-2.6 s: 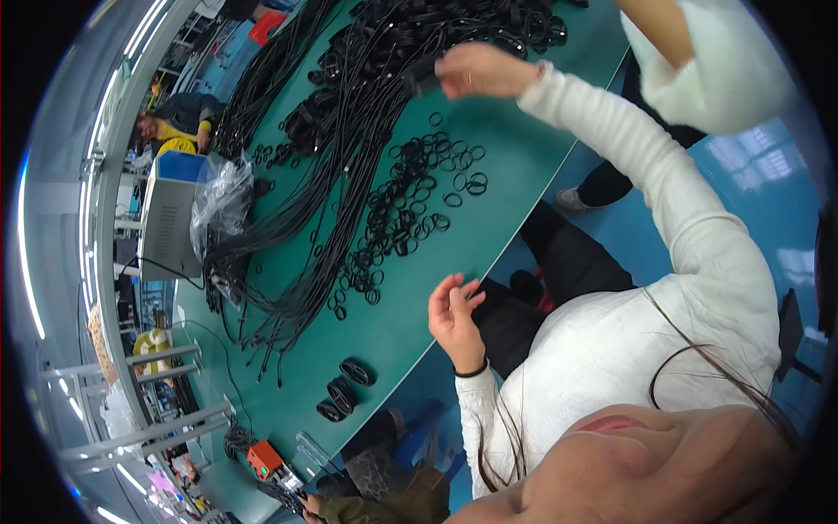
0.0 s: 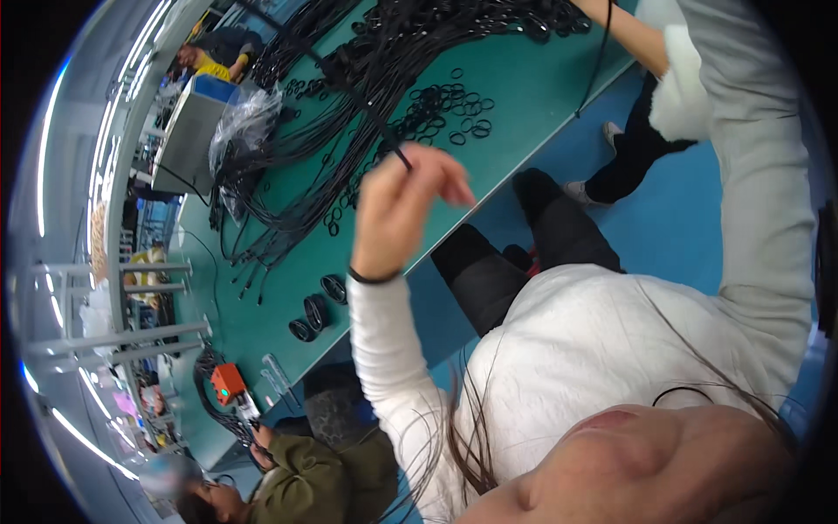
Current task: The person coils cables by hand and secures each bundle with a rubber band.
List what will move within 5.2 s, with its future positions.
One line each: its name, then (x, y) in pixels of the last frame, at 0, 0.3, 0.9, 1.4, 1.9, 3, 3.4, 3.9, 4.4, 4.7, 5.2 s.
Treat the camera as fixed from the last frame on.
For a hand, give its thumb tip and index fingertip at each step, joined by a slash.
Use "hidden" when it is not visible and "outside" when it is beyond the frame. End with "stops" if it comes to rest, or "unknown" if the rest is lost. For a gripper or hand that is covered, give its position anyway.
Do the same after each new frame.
black cable: (343, 86) (454, 194) (511, 285) (453, 273) (471, 263) (480, 264) (435, 265) (455, 275) (465, 254) (446, 255) (476, 245)
left hand: (430, 161)/(454, 167) (479, 296)/(514, 307) (481, 325)/(554, 339) (381, 263)/(389, 232) (455, 266)/(499, 241) (478, 263)/(490, 237) (414, 255)/(426, 222) (437, 269)/(458, 233) (468, 265)/(486, 234) (439, 249)/(439, 219) (484, 249)/(501, 238)

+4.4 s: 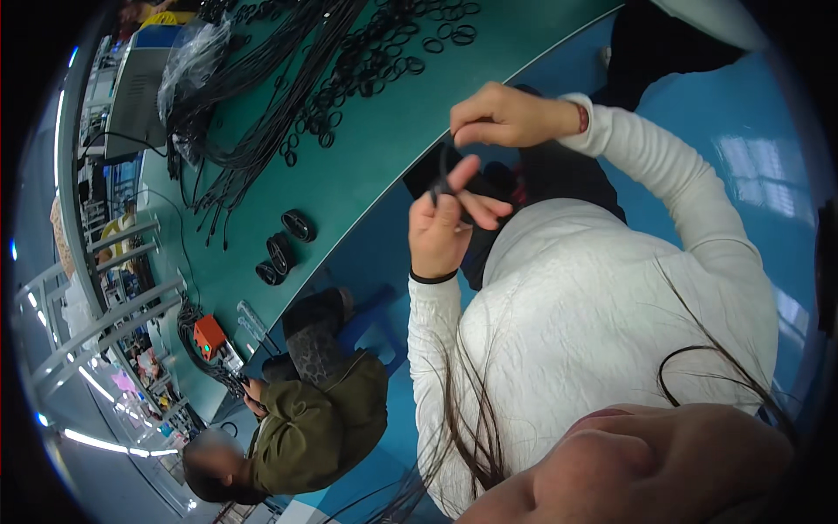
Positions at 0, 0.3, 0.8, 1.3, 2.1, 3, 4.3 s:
black cable: (444, 183) (420, 183) (457, 173) (461, 155) (465, 159) (466, 155) (406, 149)
left hand: (448, 198)/(470, 160) (412, 178)/(412, 141) (467, 179)/(488, 165) (484, 169)/(488, 163) (475, 175)/(492, 174) (487, 176)/(497, 183) (419, 159)/(435, 166)
right hand: (470, 155)/(478, 150) (517, 207)/(519, 197) (458, 145)/(444, 169) (455, 173)/(442, 182) (442, 163)/(446, 168) (449, 174)/(424, 143) outside

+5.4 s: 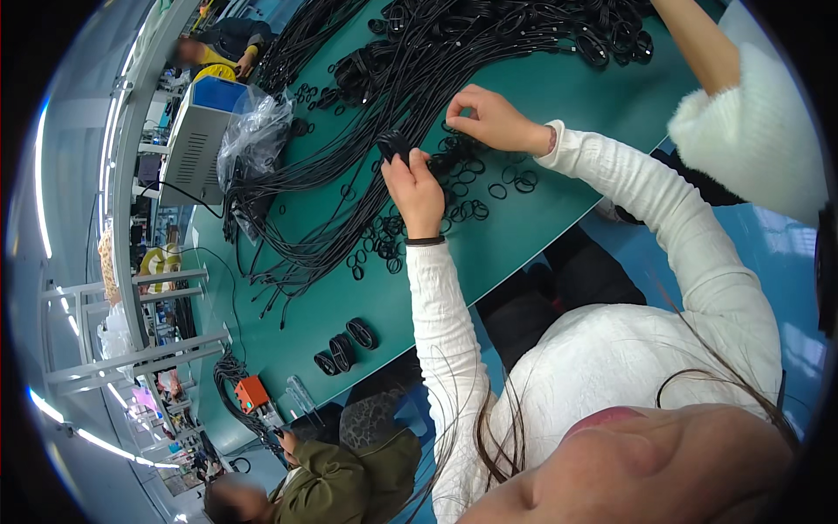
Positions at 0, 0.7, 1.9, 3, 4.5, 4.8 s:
black cable: (395, 148) (407, 182) (457, 258) (472, 267) (481, 269) (481, 266)
black rubber band: (452, 127) (442, 190) hidden hidden hidden hidden
left hand: (414, 152)/(422, 160) (412, 186)/(428, 189) (459, 276)/(478, 280) (476, 282)/(492, 290) (462, 279)/(486, 288) (471, 277)/(491, 286)
right hand: (450, 124)/(454, 121) (461, 183)/(466, 197) (474, 252)/(445, 242) (475, 258)/(494, 258) (508, 275)/(498, 263) (511, 269)/(502, 263)

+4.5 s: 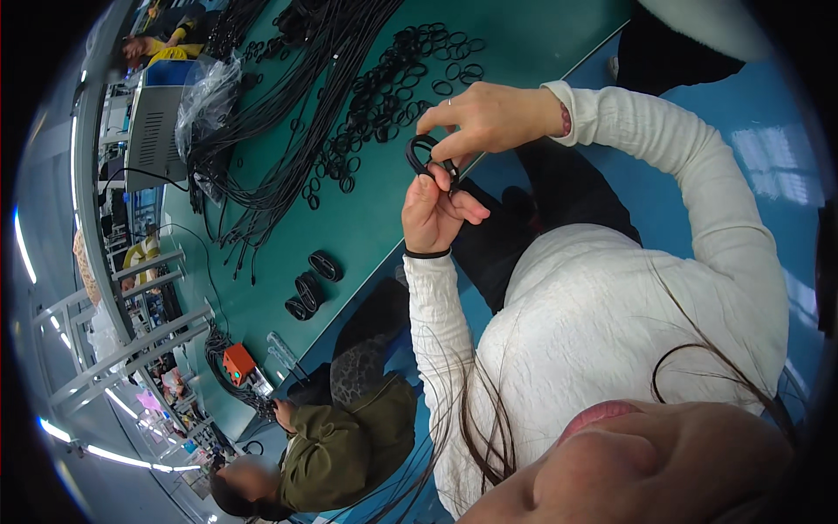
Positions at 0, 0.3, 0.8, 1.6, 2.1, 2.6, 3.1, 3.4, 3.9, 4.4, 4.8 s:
black cable: (431, 162) (432, 161) (444, 152) (449, 147) (459, 148) (469, 166) (470, 164) (470, 167) (464, 164) stops
left hand: (413, 176)/(440, 183) (423, 175)/(447, 182) (443, 167)/(464, 179) (454, 159)/(467, 169) (459, 163)/(475, 164) (457, 180)/(462, 175) (465, 176)/(468, 175) (462, 176)/(464, 172) (483, 187)/(478, 178) stops
right hand: (462, 167)/(448, 152) (467, 162)/(454, 155) (464, 154)/(476, 150) (460, 146)/(471, 145) (471, 137)/(446, 142) (481, 149)/(456, 156) (477, 145)/(453, 150) (473, 147)/(449, 151) (470, 146)/(437, 148) (466, 173)/(441, 155) (457, 169)/(447, 157)

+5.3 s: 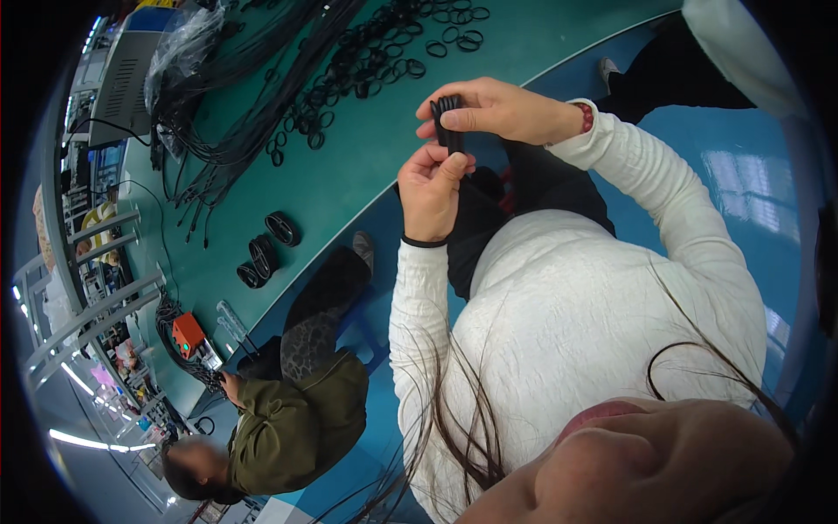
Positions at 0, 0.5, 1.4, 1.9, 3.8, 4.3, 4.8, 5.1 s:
black cable: (449, 124) (451, 127) (442, 112) outside hidden hidden hidden hidden
black cable: hidden hidden hidden hidden (100, 92) (123, 111) (428, 309) (394, 181)
left hand: (462, 157)/(459, 155) (459, 160)/(455, 160) (438, 137)/(443, 138) (403, 119)/(398, 102) (365, 183)/(368, 170) (210, 181)/(157, 248) (435, 232)/(463, 221) (425, 316)/(461, 318)
right hand: (446, 125)/(426, 119) (450, 130)/(422, 118) (434, 107)/(425, 105) outside unknown

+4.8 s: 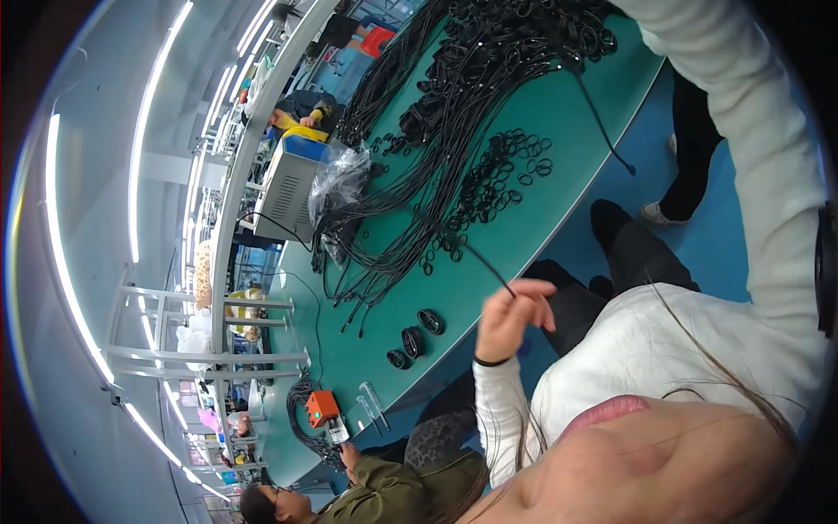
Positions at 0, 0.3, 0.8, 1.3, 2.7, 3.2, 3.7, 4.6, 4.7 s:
black cable: (482, 259) (493, 258) (503, 298) (518, 275) (522, 303) (515, 296) (519, 304) (523, 293) (535, 288)
left hand: (527, 296)/(545, 287) (525, 359)/(554, 362) (483, 337)/(527, 315) (460, 289)/(470, 263) (498, 285)/(508, 270) (514, 287)/(514, 270) (498, 298)/(518, 269) (512, 284)/(513, 260) (533, 281)/(527, 260)
right hand: outside (585, 94)/(569, 74) (552, 276)/(550, 275) (569, 278)/(564, 274) (591, 286)/(599, 271) (602, 297)/(605, 284) (571, 276)/(577, 279) (614, 291)/(611, 287) (615, 294)/(613, 286)

